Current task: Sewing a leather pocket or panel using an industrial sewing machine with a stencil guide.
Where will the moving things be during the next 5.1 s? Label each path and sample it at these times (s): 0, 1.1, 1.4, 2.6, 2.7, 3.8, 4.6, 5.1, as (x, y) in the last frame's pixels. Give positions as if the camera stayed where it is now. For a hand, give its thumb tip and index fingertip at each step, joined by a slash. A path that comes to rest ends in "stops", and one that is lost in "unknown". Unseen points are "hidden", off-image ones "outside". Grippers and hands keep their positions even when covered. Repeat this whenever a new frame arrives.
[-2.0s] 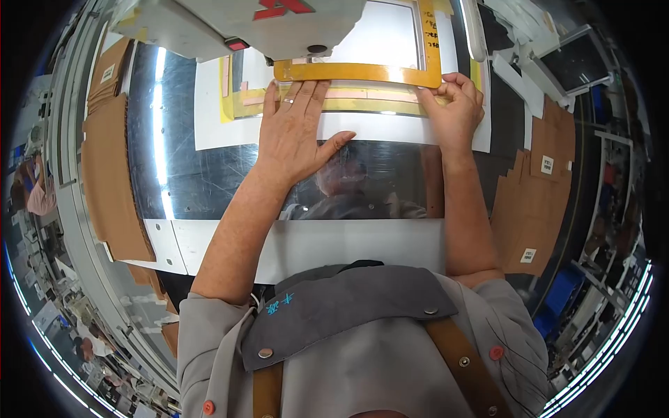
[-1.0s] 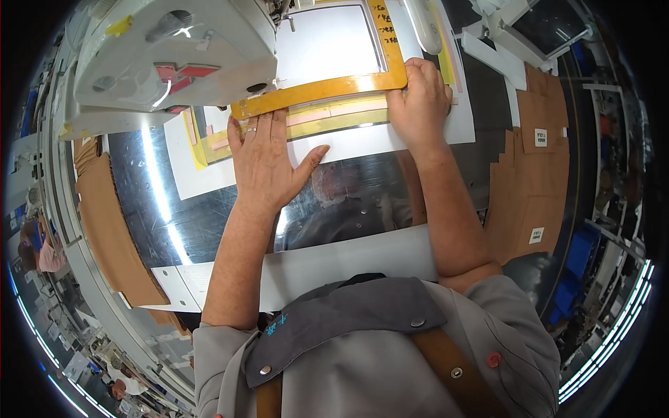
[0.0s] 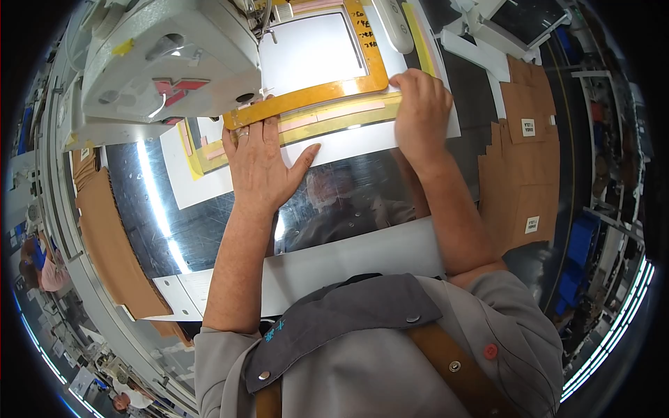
yellow and white stencil guide: (308, 96) (304, 94) (308, 96) (296, 82) stops
large brown fabric panel: (113, 246) (113, 246) (113, 246) (115, 254) (114, 255) (227, 238) (292, 208) (310, 233)
left hand: (316, 145)/(271, 104) (304, 139)/(266, 101) (285, 136)/(237, 110) (129, 258)/(132, 261) (125, 260)/(129, 263) (303, 287)/(287, 276) (257, 286)/(254, 277) (251, 260)/(214, 256)
right hand: (409, 93)/(402, 77) (336, 130)/(356, 84) (409, 114)/(420, 78) (326, 215)/(304, 198) (327, 215)/(304, 197) (238, 186)/(232, 178) (399, 139)/(394, 122) (408, 168)/(423, 150)

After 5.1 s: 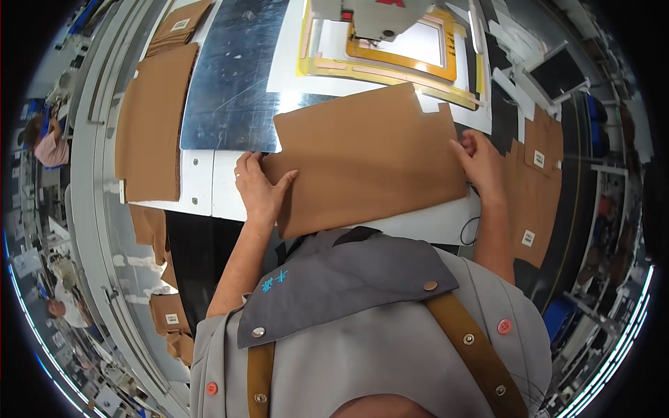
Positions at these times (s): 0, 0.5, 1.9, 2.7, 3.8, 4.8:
yellow and white stencil guide: (397, 61) (397, 61) (397, 61) (397, 61) (401, 91) (396, 89)
large brown fabric panel: (366, 159) (393, 146) (406, 47) (404, 63) (437, 40) (431, 44)
left hand: (292, 175)/(260, 157) (295, 137)/(291, 128) (268, 30)/(268, 23) (358, 94)/(333, 59) (335, 89)/(328, 59) (325, 86)/(316, 61)
right hand: (451, 145)/(463, 139) (441, 129)/(449, 126) (463, 29)/(467, 31) (476, 30)/(477, 28) (467, 109)/(478, 90) (464, 118)/(475, 99)

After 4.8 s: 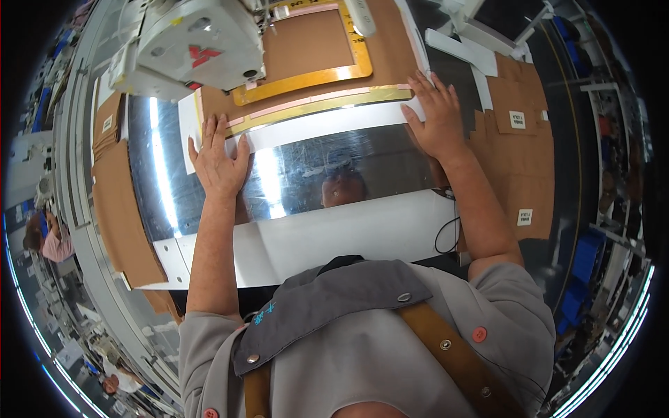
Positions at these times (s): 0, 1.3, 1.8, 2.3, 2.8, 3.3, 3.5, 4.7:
yellow and white stencil guide: (314, 108) (310, 104) (311, 104) (313, 106) (307, 102) (307, 89) (312, 87) (315, 83)
left hand: (240, 138)/(222, 116) (240, 133)/(222, 115) (240, 131)/(222, 113) (238, 134)/(218, 117) (237, 132)/(215, 117) (255, 118)/(221, 100) stops
right hand: (403, 108)/(411, 79) (412, 102)/(415, 77) (413, 100)/(415, 75) (413, 102)/(417, 76) (412, 100)/(417, 73) (419, 87)/(422, 61) stops

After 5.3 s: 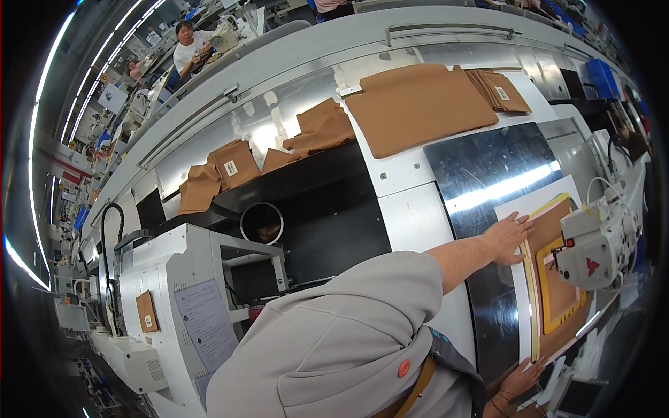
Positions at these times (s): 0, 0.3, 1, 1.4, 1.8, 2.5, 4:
right hand: (531, 360)/(546, 356) (530, 359)/(545, 356) (530, 360)/(545, 357) (530, 360)/(545, 356) (527, 365)/(543, 363) (521, 358)/(540, 356) outside

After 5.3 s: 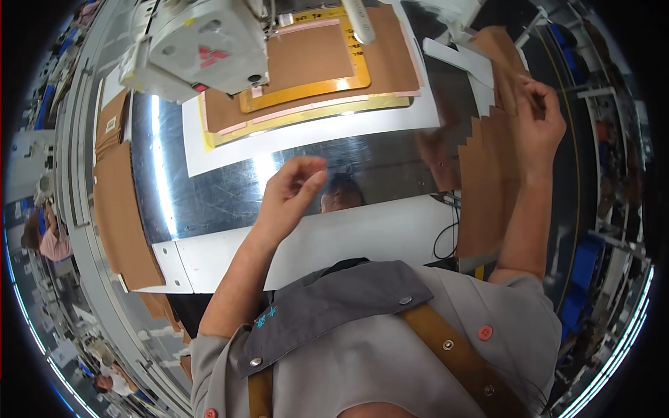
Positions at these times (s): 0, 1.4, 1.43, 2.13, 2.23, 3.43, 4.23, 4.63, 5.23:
brown pocket piece with white label: (509, 73) (355, 122) (356, 122) (350, 93) (350, 92) (314, 58) (306, 63) (306, 63) (298, 71)
left hand: (321, 176)/(320, 163) (312, 151)/(309, 130) (312, 152)/(311, 131) (307, 127)/(310, 116) (310, 124)/(312, 112) (292, 118)/(271, 94) (286, 117)/(270, 92) (288, 113)/(268, 91) (282, 114)/(263, 98)
right hand: (518, 91)/(522, 85) (372, 91)/(375, 88) (371, 92)/(374, 89) (369, 58)/(370, 59) (370, 56)/(371, 57) (318, 25)/(327, 26) (301, 31)/(311, 22) (284, 35)/(291, 29) (279, 87)/(272, 69)

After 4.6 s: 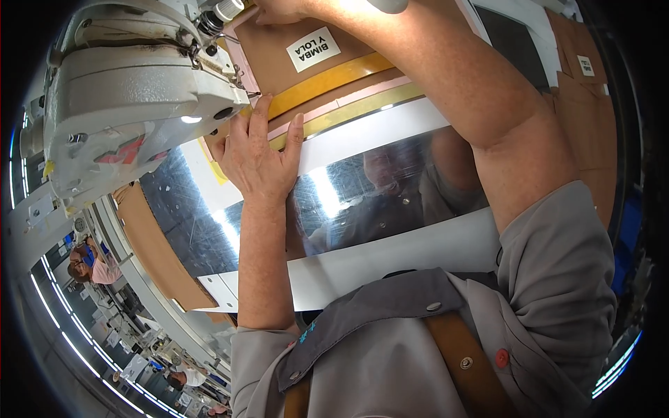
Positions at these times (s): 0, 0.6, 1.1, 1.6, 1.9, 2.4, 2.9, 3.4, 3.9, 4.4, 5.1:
brown pocket piece with white label: (305, 42) (296, 57) (280, 66) (283, 70) (279, 78) (276, 82) (277, 79) (271, 61) stops
right hand: (264, 15)/(272, 5) (278, 86)/(261, 66) (269, 89)/(245, 57) (254, 64)/(237, 42) (251, 65)/(237, 42) (253, 69)/(243, 45) (255, 73)/(239, 41) (261, 74)/(243, 41) (259, 70)/(240, 41) (258, 68)/(242, 42) (273, 76)/(242, 39)

